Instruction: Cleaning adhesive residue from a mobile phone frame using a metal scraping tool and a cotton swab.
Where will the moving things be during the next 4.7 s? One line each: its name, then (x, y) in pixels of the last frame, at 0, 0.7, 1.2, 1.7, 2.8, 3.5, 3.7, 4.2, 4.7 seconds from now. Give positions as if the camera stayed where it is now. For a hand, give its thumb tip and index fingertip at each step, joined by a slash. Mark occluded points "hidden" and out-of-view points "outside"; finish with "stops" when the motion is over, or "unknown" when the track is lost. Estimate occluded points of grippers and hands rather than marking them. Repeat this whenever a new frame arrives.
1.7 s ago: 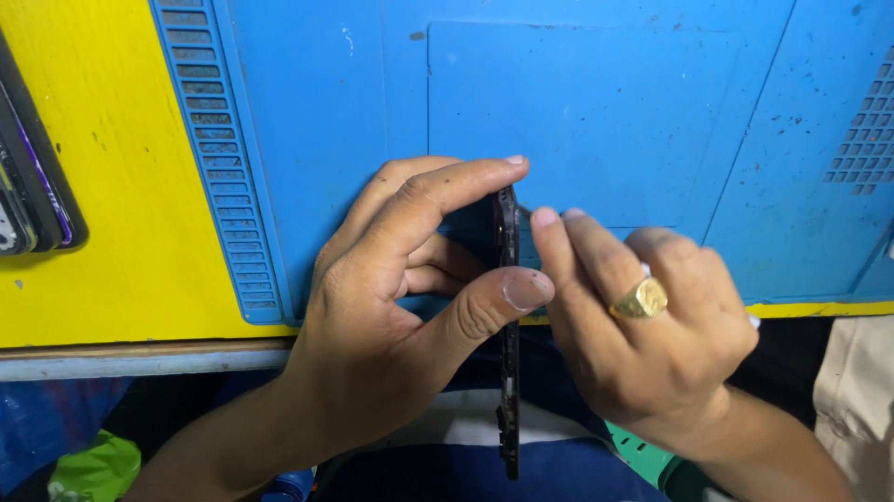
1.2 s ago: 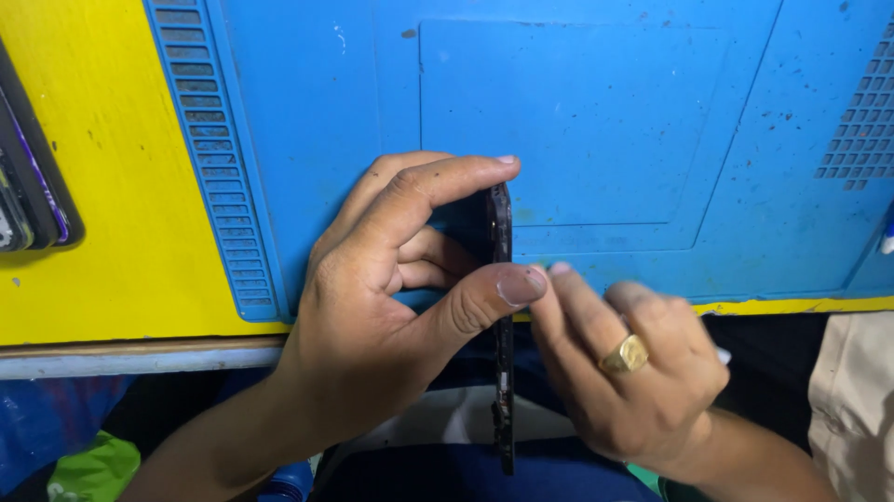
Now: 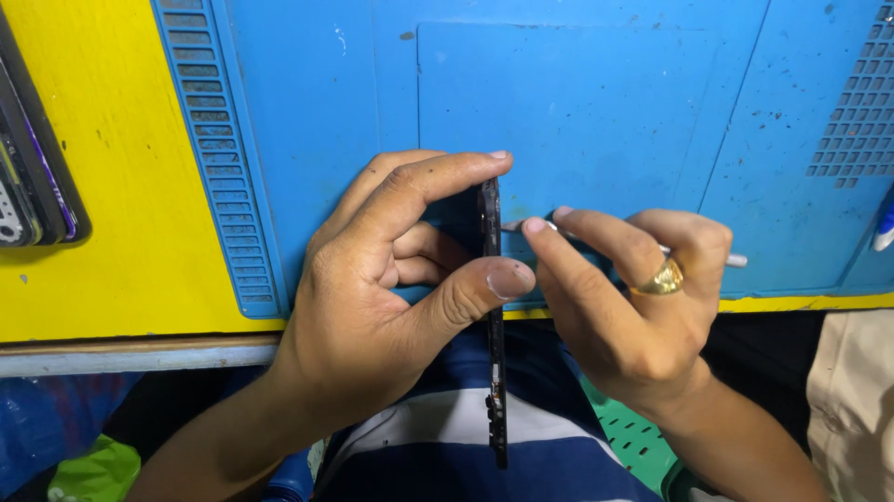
silver craft knife: (622, 243) (636, 197) (643, 188) (640, 271) (621, 349) (644, 196) (644, 197) (643, 198) (650, 185)
right hand: (542, 235)/(531, 227) (541, 176)/(536, 172) (548, 160)/(538, 163) (540, 269)/(534, 255) (541, 361)/(533, 341) (547, 168)/(541, 172) (546, 169)/(542, 175) (540, 184)/(546, 179) (551, 163)/(544, 162)

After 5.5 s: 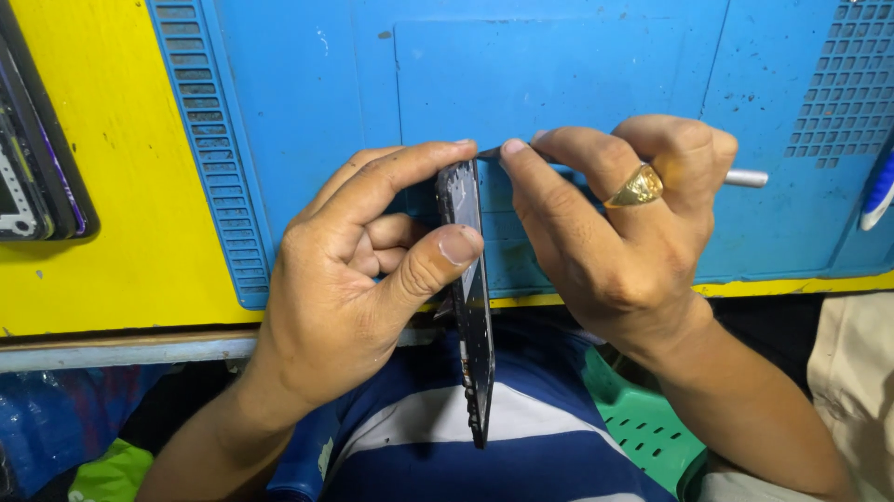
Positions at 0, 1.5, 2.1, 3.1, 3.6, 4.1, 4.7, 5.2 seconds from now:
black and silver phone frame: (471, 300) (444, 360) (427, 326) (417, 309) (397, 303) (422, 309) (445, 327) (449, 344)
silver craft knife: (623, 167) (530, 360) (619, 235) (602, 236) (600, 241) (603, 255) (596, 254) (592, 273)
left hand: (471, 240)/(465, 153) (488, 460)/(476, 346) (469, 369)/(469, 307) (480, 364)/(430, 294) (469, 355)/(400, 260) (470, 356)/(434, 318) (476, 358)/(462, 401) (459, 409)/(477, 418)
right hand: (530, 142)/(515, 153) (467, 347)/(507, 418) (577, 242)/(531, 217) (514, 219)/(500, 211) (519, 212)/(502, 213) (504, 221)/(500, 220) (510, 228)/(499, 220) (496, 252)/(493, 245)

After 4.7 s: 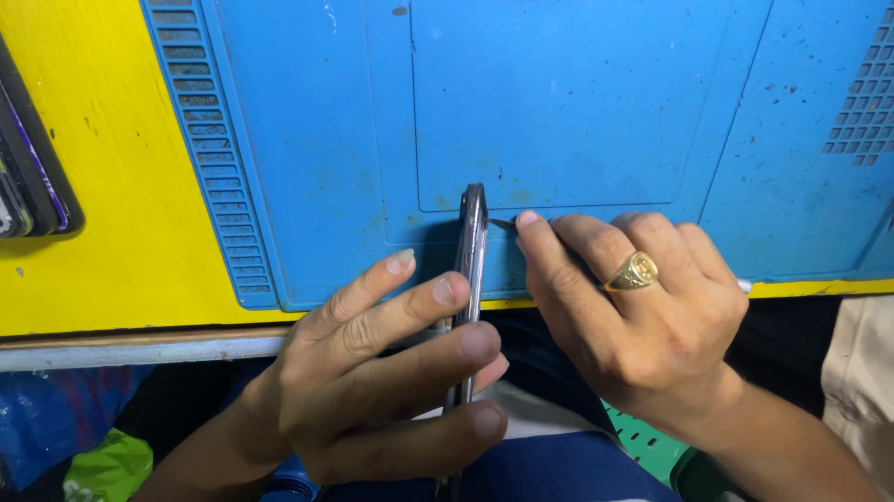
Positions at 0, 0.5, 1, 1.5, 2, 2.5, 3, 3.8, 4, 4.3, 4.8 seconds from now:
black and silver phone frame: (465, 335) (468, 352) (470, 337) (467, 342) (397, 355) (631, 202) (404, 261) (364, 309) (169, 333) (132, 312) (138, 300)
silver craft knife: (620, 254) (615, 274) (623, 255) (618, 252) (660, 158) stops
white and blue toothbrush: outside outside outside outside outside outside outside (529, 385) (514, 414) (530, 404) (561, 399)
left hand: (495, 366)/(488, 420) (478, 422)/(501, 435) (467, 403)/(501, 426) (472, 423)/(499, 433) (547, 447)/(403, 121) outside/(512, 52) (135, 497)/outside outside/(532, 6) outside outside outside/(225, 4)
right hand: (538, 229)/(525, 220) (522, 255)/(519, 247) (532, 238)/(521, 227) (531, 240)/(521, 228) (529, 318)/(613, 171) (509, 400)/(626, 148) outside (527, 379)/(507, 335) (516, 385)/(484, 355) (523, 382)/(495, 356) (562, 388)/(515, 356)

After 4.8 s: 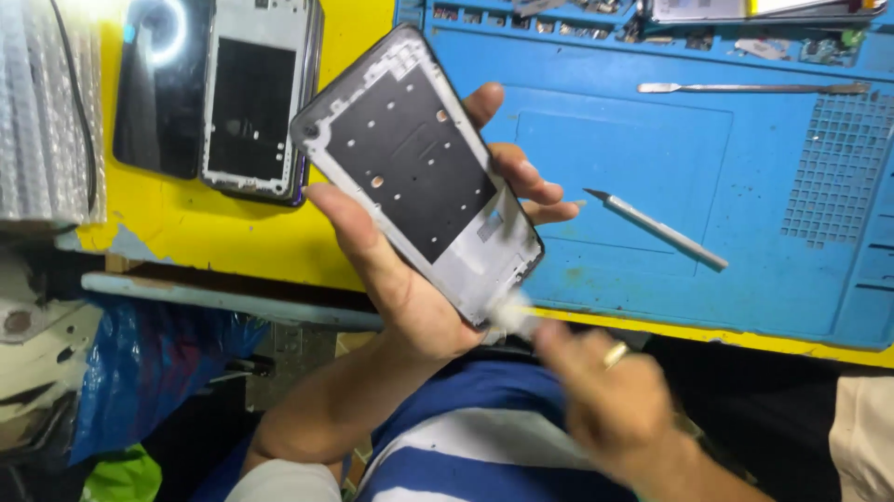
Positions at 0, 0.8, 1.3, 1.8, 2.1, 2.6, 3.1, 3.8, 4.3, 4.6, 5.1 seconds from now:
black and silver phone frame: (426, 181) (484, 219) (512, 265) (527, 298) (534, 312) (535, 323) (534, 308) (507, 307) (508, 275) (505, 263) (509, 270)
silver craft knife: (659, 230) (659, 230) (659, 230) (659, 230) (659, 230) (659, 230) (649, 210) (669, 276) (631, 263) (629, 263) (625, 272)
white and blue toothbrush: (580, 365) (657, 357) (629, 335) (645, 318) (652, 280) (803, 166) (773, 166) stops
left hand: (313, 204)/(490, 95) (409, 162)/(553, 162) (460, 195)/(581, 231) (489, 236)/(591, 258) (506, 252)/(595, 272) (496, 239)/(617, 291) (484, 235)/(603, 265) (534, 245)/(544, 203) (527, 206)/(540, 205) (519, 203)/(543, 206) (523, 220)/(538, 211)
right hand: (580, 368)/(549, 329) (637, 357)/(630, 333) (628, 332)/(597, 312) (649, 331)/(618, 306) (672, 281)/(620, 252) (805, 177)/(821, 144) (663, 211)/(651, 189) (598, 302)/(608, 238) (568, 234)/(561, 224) (566, 232)/(557, 222) (564, 238)/(554, 227)

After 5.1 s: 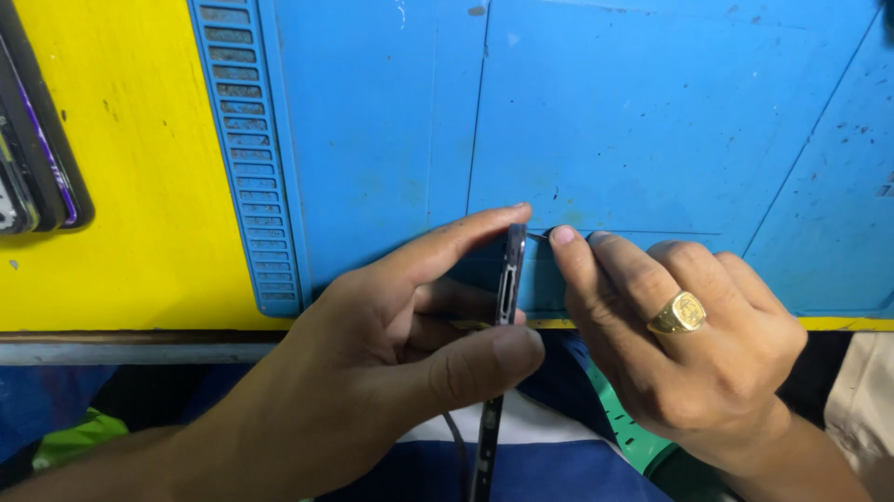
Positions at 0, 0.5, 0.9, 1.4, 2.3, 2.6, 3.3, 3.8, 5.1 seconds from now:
black and silver phone frame: (496, 379) (506, 388) (510, 393) (510, 401) (502, 396) (510, 396) (509, 394) (506, 398) (516, 398)
silver craft knife: (657, 276) (655, 299) (654, 307) (651, 317) (662, 274) (654, 278) (649, 284) (659, 265) (658, 249)
left hand: (530, 335)/(534, 209) (537, 365)/(529, 210) (535, 375)/(530, 217) (539, 380)/(532, 217) (533, 362)/(532, 212) (537, 371)/(531, 216) (537, 375)/(533, 219) (537, 369)/(534, 215) (544, 363)/(536, 214)
right hand: (577, 256)/(561, 234) (569, 278)/(557, 256) (566, 287)/(556, 269) (572, 309)/(554, 276) (576, 239)/(558, 229) (569, 241)/(555, 235) (579, 257)/(559, 248) (592, 245)/(570, 240) (593, 240)/(572, 230)

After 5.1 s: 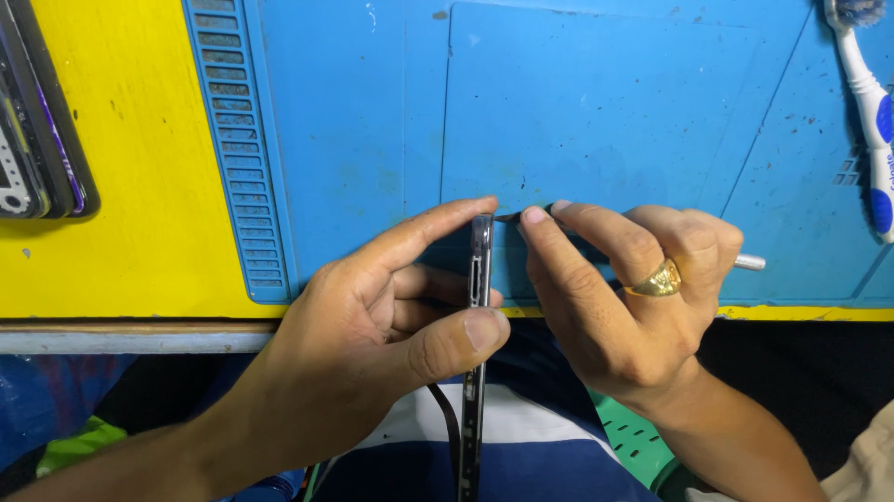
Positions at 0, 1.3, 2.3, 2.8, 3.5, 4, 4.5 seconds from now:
black and silver phone frame: (475, 365) (470, 370) (556, 342) (474, 102) (459, 52) (423, 79) (442, 167)
silver craft knife: (629, 241) (627, 232) outside outside outside hidden hidden
white and blue toothbrush: (872, 105) (872, 105) (872, 105) (838, 89) outside outside (846, 51)
left hand: (494, 326)/(498, 201) (489, 313)/(495, 199) (613, 259)/(643, 51) outside unknown
right hand: (548, 222)/(528, 213) (542, 221)/(525, 220) outside (873, 94)/outside outside outside (879, 6)/outside

